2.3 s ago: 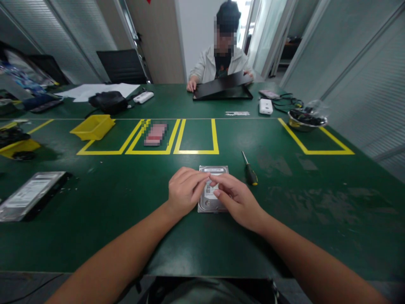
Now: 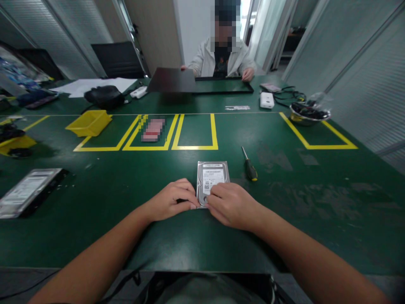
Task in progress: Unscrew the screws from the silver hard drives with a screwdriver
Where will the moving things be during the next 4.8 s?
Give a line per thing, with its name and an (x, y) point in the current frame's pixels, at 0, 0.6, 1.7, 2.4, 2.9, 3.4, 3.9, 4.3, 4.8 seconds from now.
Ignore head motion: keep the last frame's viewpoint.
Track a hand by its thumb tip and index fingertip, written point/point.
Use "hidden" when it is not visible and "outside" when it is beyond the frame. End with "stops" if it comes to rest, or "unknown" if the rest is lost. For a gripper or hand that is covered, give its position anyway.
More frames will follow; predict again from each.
black and yellow screwdriver: (249, 167) (249, 167) (247, 158) (248, 156) (242, 145) (226, 146) (208, 163) (195, 176) (192, 179)
right hand: (209, 205)/(214, 206) (209, 203)/(215, 206) (247, 167)/(250, 162) (249, 162)/(251, 158) (244, 146)/(250, 134) (237, 142)/(229, 123) (218, 163)/(208, 155) (198, 179)/(192, 177) (195, 181)/(191, 179)

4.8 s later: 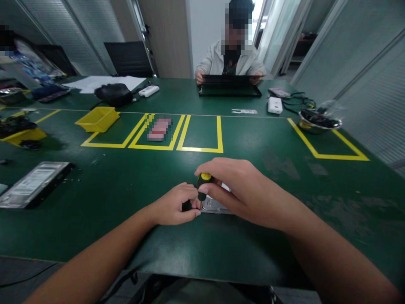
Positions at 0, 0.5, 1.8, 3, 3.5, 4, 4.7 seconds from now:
black and yellow screwdriver: (203, 186) (205, 190) (205, 201) stops
right hand: (204, 186)/(199, 184) (208, 194)/(199, 189) (218, 198)/(201, 204) (209, 199)/(192, 201) (208, 199)/(190, 202) (210, 201)/(193, 206) (215, 199)/(197, 202)

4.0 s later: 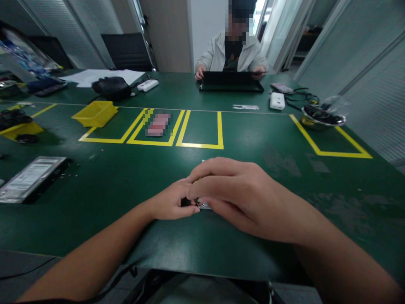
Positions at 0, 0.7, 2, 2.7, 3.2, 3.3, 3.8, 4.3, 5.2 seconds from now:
black and yellow screwdriver: (197, 200) (199, 198) (200, 197) (199, 198) (199, 195) (199, 193) (200, 190) (203, 188) (199, 202)
right hand: (207, 198)/(189, 203) (213, 196)/(194, 199) (213, 195)/(197, 202) (209, 197)/(190, 204) (204, 197)/(199, 203) (203, 198)/(199, 199) (205, 192)/(202, 193) (193, 197)/(206, 192) (216, 199)/(198, 206)

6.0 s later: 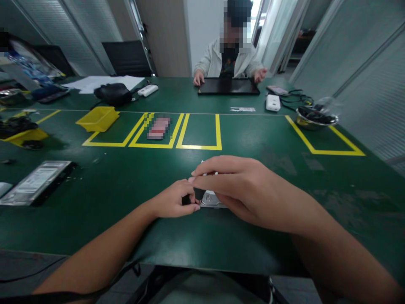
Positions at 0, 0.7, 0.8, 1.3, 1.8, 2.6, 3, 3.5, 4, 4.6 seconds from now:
black and yellow screwdriver: (199, 193) (199, 198) (199, 199) (198, 201) (198, 197) (198, 194) (198, 191) (198, 194) (198, 194) (204, 182)
right hand: (214, 188)/(194, 192) (214, 194)/(191, 195) (213, 195)/(191, 196) (213, 194)/(191, 198) (212, 192)/(198, 198) (215, 187)/(194, 197) (215, 193)/(196, 198) (211, 192)/(194, 195) (213, 193)/(197, 198) (196, 192)/(204, 182)

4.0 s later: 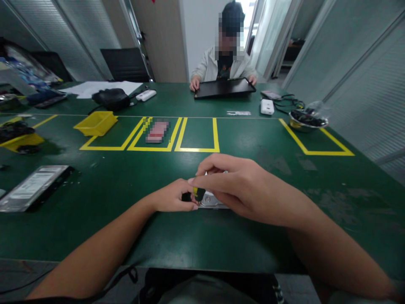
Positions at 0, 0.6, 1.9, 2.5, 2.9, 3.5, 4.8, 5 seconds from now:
black and yellow screwdriver: (199, 192) (204, 181) (198, 192) (198, 192) (197, 190) (198, 194) (199, 190) (198, 193)
right hand: (213, 191)/(197, 196) (196, 190)/(204, 181) (211, 187)/(190, 191) (212, 189)/(194, 195) (212, 191)/(196, 197) (213, 191)/(196, 197) (203, 196)/(193, 196) (210, 194)/(190, 197)

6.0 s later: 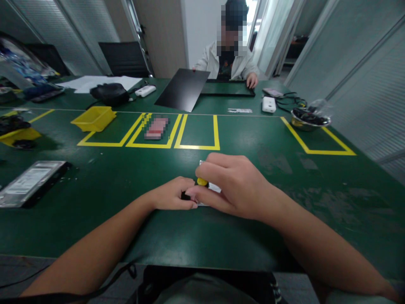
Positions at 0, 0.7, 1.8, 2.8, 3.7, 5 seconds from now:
right hand: (192, 190)/(203, 186) (217, 189)/(188, 195) (215, 185)/(192, 188) (198, 191)/(198, 186) (217, 186)/(198, 198) (208, 187)/(190, 184)

